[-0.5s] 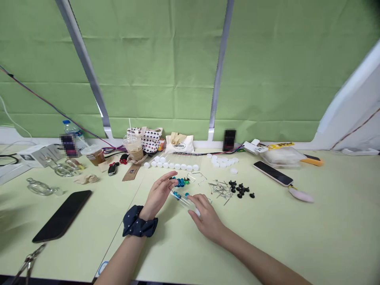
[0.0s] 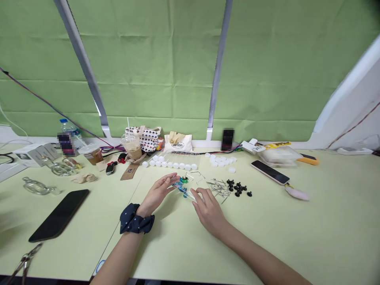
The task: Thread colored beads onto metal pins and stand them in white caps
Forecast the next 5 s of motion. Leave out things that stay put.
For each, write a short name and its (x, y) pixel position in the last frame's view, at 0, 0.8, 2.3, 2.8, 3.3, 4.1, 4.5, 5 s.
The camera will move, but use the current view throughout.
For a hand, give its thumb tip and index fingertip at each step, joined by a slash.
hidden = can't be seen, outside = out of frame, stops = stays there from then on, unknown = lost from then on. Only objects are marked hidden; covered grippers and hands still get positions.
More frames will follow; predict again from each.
clear plastic tube with white base: (186, 192) (186, 191) (159, 186) (159, 188) (156, 192) stops
blue bead on a metal pin: (180, 186) (179, 184) (157, 185) (158, 188) (155, 192) (157, 192) stops
left hand: (171, 179)/(177, 174) (173, 181)/(175, 181) (146, 171)/(158, 174) (155, 175)/(160, 177) (154, 174)/(160, 179) (146, 173)/(162, 179) (157, 174)/(162, 182) (155, 173)/(161, 181)
right hand: (196, 202)/(190, 190) (198, 202)/(192, 189) (212, 184)/(208, 183) (206, 195)/(207, 196) (208, 195)/(207, 198) (156, 171)/(151, 172) (210, 164)/(205, 163) (217, 166)/(216, 164)

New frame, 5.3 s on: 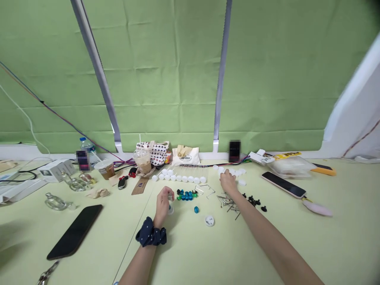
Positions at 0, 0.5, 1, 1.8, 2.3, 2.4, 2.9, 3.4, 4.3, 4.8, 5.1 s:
clear plastic tube with white base: (170, 206) (173, 204) (172, 206) (172, 208) (173, 207) (173, 207) (160, 198) (158, 196) hidden hidden (184, 235)
blue bead on a metal pin: (172, 206) (173, 206) (172, 207) (172, 208) (173, 208) (172, 208) hidden hidden hidden hidden (183, 234)
white plastic cap: hidden (178, 190) (172, 190) (171, 193) (171, 195) (170, 196) (155, 185) (152, 183) (189, 195) (189, 204) (190, 212)
left hand: (165, 188)/(173, 195) (165, 193)/(178, 196) (168, 188)/(177, 197) (169, 190)/(175, 194) (169, 191)/(173, 194) (169, 191)/(172, 194) (160, 185)/(162, 190) (158, 184)/(157, 183) (192, 202)/(189, 201) unknown
right hand: (222, 178)/(221, 178) (178, 197)/(175, 187) (171, 196)/(165, 195) (171, 199)/(169, 198) (171, 200)/(169, 199) (172, 199)/(168, 198) (194, 192)/(189, 185) (216, 187)/(212, 187) (187, 196)/(189, 191) (185, 203)/(189, 207) (184, 212)/(191, 217)

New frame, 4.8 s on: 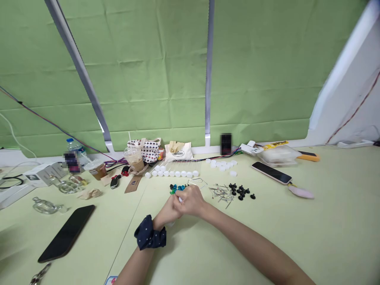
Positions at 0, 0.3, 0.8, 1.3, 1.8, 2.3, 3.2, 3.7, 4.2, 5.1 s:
clear plastic tube with white base: hidden (174, 228) (177, 222) (175, 226) hidden hidden (152, 181) stops
blue bead on a metal pin: hidden (173, 228) (175, 223) hidden hidden hidden (153, 183) stops
white plastic cap: (180, 198) (179, 206) (180, 201) (180, 204) (179, 198) (165, 186) (149, 171) stops
right hand: (176, 197)/(180, 202) (174, 206)/(181, 211) (173, 205)/(177, 200) (178, 203)/(179, 199) (173, 197)/(176, 192) (196, 176)/(195, 171) (197, 171)/(195, 170) (185, 199)/(183, 195) (215, 179)/(210, 178) (214, 197)/(214, 200)

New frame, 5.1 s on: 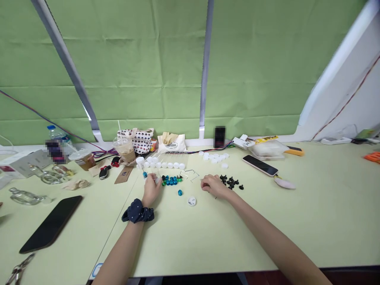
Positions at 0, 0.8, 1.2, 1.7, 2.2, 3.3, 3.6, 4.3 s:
thin metal pin: hidden (198, 176) (188, 182) (186, 183) (185, 183) (186, 183) (186, 183) (186, 187)
left hand: (161, 179)/(157, 176) (184, 197)/(183, 189) (184, 194)/(184, 191) (187, 195)/(188, 191) (187, 195)/(188, 191) (187, 194)/(187, 191) (187, 194)/(188, 191) (185, 189)/(188, 190)
right hand: (205, 188)/(204, 190) (205, 174)/(202, 172) (196, 180)/(192, 179) (193, 181)/(189, 181) (193, 181)/(189, 181) stops

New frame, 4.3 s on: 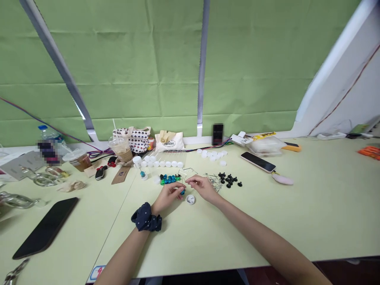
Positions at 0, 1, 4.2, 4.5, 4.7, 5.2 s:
blue bead: (183, 192) (175, 186) (176, 188) (177, 188) stops
thin metal pin: (184, 186) (176, 181) (177, 183) (178, 183) stops
left hand: (184, 189)/(187, 189) (175, 181)/(179, 181) (176, 183)/(179, 182) (177, 184)/(180, 183) stops

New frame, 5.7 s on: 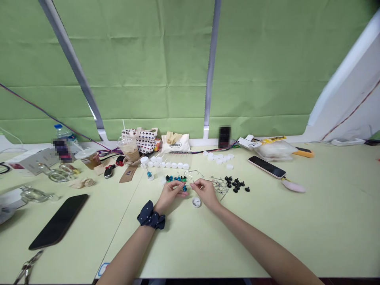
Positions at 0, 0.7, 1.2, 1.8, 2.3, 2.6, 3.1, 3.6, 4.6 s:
blue bead: (185, 188) (185, 192) (186, 192) (188, 192) (189, 194) (190, 194) (189, 195) (189, 193) (188, 190)
left hand: (184, 184)/(185, 186) (187, 189)/(188, 189) (187, 188)/(188, 188) (188, 188)/(190, 187) (188, 189)/(192, 189) (188, 188)/(193, 190) (187, 189)/(192, 190) (188, 188)/(192, 192) (189, 187)/(193, 184)
right hand: (191, 184)/(193, 188) (190, 188)/(191, 190) (190, 187)/(190, 190) (190, 186)/(193, 188) (188, 188)/(190, 188) (188, 189)/(194, 189) (187, 189)/(189, 188) (185, 193)/(191, 192) (189, 186)/(194, 188)

